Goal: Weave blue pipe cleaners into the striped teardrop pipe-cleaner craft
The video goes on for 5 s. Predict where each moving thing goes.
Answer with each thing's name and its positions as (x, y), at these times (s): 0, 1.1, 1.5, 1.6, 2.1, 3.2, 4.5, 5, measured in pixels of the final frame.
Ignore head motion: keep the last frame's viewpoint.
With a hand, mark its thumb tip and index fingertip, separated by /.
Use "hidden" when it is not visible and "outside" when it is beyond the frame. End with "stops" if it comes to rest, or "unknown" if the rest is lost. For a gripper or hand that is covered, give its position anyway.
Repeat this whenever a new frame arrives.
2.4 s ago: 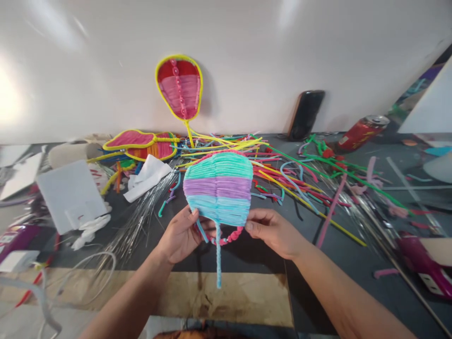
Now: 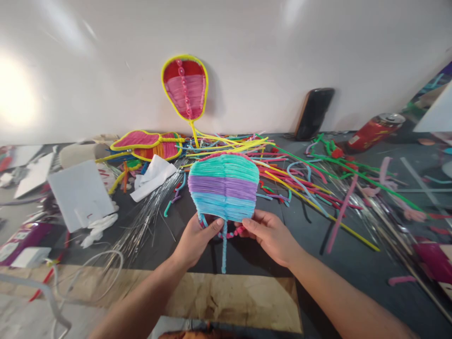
right hand: (243, 220)/(238, 220) (243, 220)/(242, 210) (243, 218)/(242, 204) (243, 219)/(241, 205) (239, 224)/(238, 210) stops

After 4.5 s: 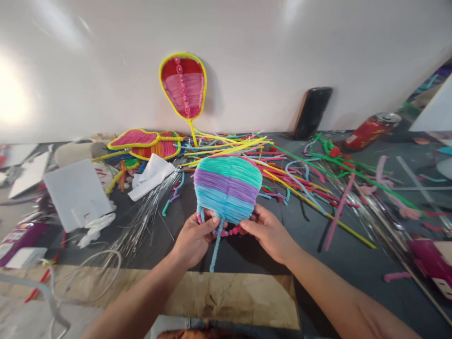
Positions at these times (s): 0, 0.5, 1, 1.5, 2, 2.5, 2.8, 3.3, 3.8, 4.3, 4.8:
green, purple and blue striped teardrop pipe-cleaner craft: (227, 192) (226, 191) (223, 193) (218, 191) (220, 189) (220, 191) (213, 196) (215, 196) (207, 193) stops
left hand: (220, 218)/(215, 217) (223, 223)/(219, 218) (221, 221)/(216, 216) (221, 217)/(215, 212) (224, 220)/(218, 214) (212, 216)/(218, 206) (216, 216)/(219, 202) (224, 225)/(227, 216) (220, 216)/(222, 205) (225, 220)/(226, 212) (226, 222)/(227, 212)
right hand: (240, 222)/(238, 211) (237, 225)/(237, 213) (240, 222)/(238, 212) (253, 208)/(255, 195) (240, 218)/(240, 226) (244, 217)/(246, 226) (244, 217)/(246, 226) (239, 220)/(239, 227) (244, 220)/(246, 209) (244, 220)/(243, 223) (246, 217)/(246, 223)

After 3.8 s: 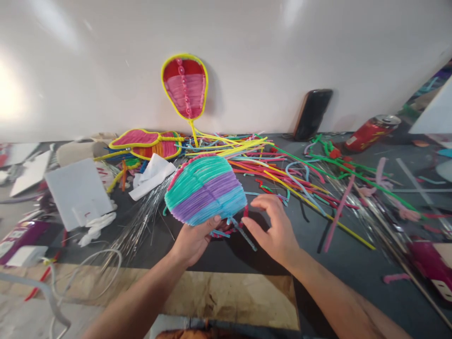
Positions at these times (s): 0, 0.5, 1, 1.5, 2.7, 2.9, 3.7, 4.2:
green, purple and blue striped teardrop pipe-cleaner craft: (208, 193) (209, 195) (209, 195) (207, 194) (214, 195) (211, 192) (214, 180) (207, 185)
left hand: (220, 216)/(222, 205) (225, 220)/(227, 212) (227, 221)/(227, 212) (223, 217)/(225, 207) (226, 221)/(228, 217) (220, 217)/(223, 210) (211, 215)/(218, 204) (225, 229)/(226, 212)
right hand: (244, 220)/(246, 209) (244, 220)/(243, 223) (246, 217)/(246, 223) (240, 220)/(242, 216) (238, 222)/(237, 226) (241, 223)/(241, 229) (242, 238)/(237, 231) (239, 230)/(229, 214)

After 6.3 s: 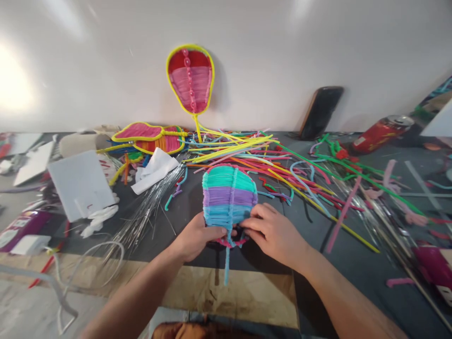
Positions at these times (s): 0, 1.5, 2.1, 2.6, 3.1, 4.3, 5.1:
green, purple and blue striped teardrop pipe-cleaner craft: (230, 200) (232, 187) (227, 180) (221, 178) (227, 180) stops
left hand: (231, 231)/(234, 221) (231, 221)/(232, 216) (222, 218)/(222, 208) (226, 220)/(228, 214) (226, 225)/(229, 212) (237, 228)/(237, 220) (237, 227)/(235, 220)
right hand: (247, 228)/(241, 229) (246, 215)/(246, 214) (246, 212)/(250, 220) (247, 219)/(241, 210) (249, 225)/(243, 215) (244, 217)/(247, 216) (240, 219)/(248, 218)

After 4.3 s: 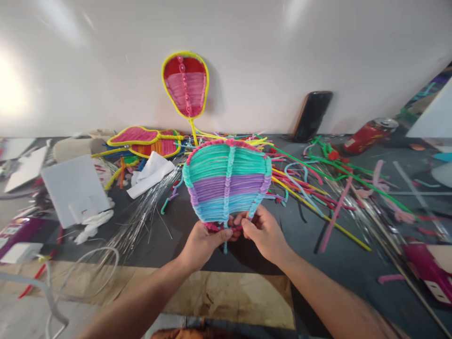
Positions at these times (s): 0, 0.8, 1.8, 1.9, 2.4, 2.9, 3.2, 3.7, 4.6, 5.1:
green, purple and blue striped teardrop pipe-cleaner craft: (227, 185) (224, 183) (220, 182) (219, 181) (231, 184) (218, 181) (221, 181) (222, 182) (224, 183) (219, 180)
left hand: (233, 230)/(233, 222) (232, 229)/(230, 222) (228, 226)/(226, 217) (230, 228)/(227, 220) (236, 231)/(235, 227) (224, 221)/(222, 211) (227, 224)/(225, 214) (233, 227)/(233, 222) (232, 225)/(229, 220) (228, 223)/(227, 215)
right hand: (240, 219)/(242, 218) (235, 221)/(244, 220) (239, 221)/(238, 219) (239, 220)/(240, 221) (238, 222)/(244, 220) (238, 220)/(235, 220) (238, 218)/(239, 221) (238, 216)/(242, 220) (237, 218)/(243, 220) (242, 217)/(244, 205)

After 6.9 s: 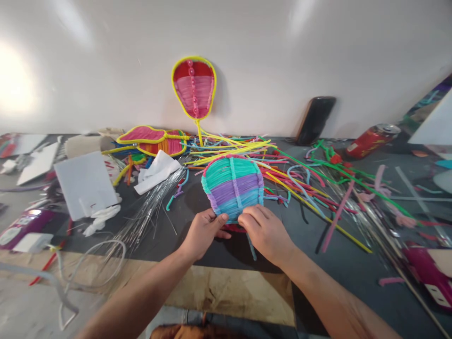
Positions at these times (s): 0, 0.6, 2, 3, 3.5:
green, purple and blue striped teardrop pipe-cleaner craft: (233, 190) (223, 180) (218, 183) (216, 184) (228, 188)
left hand: (231, 214)/(234, 213) (226, 214)/(229, 213) (226, 210)/(226, 214) (225, 214)/(223, 211) (229, 220)/(228, 219)
right hand: (244, 219)/(240, 222) (252, 216)/(244, 210) (243, 228)/(238, 232) (252, 214)/(250, 212) (239, 226)/(236, 227)

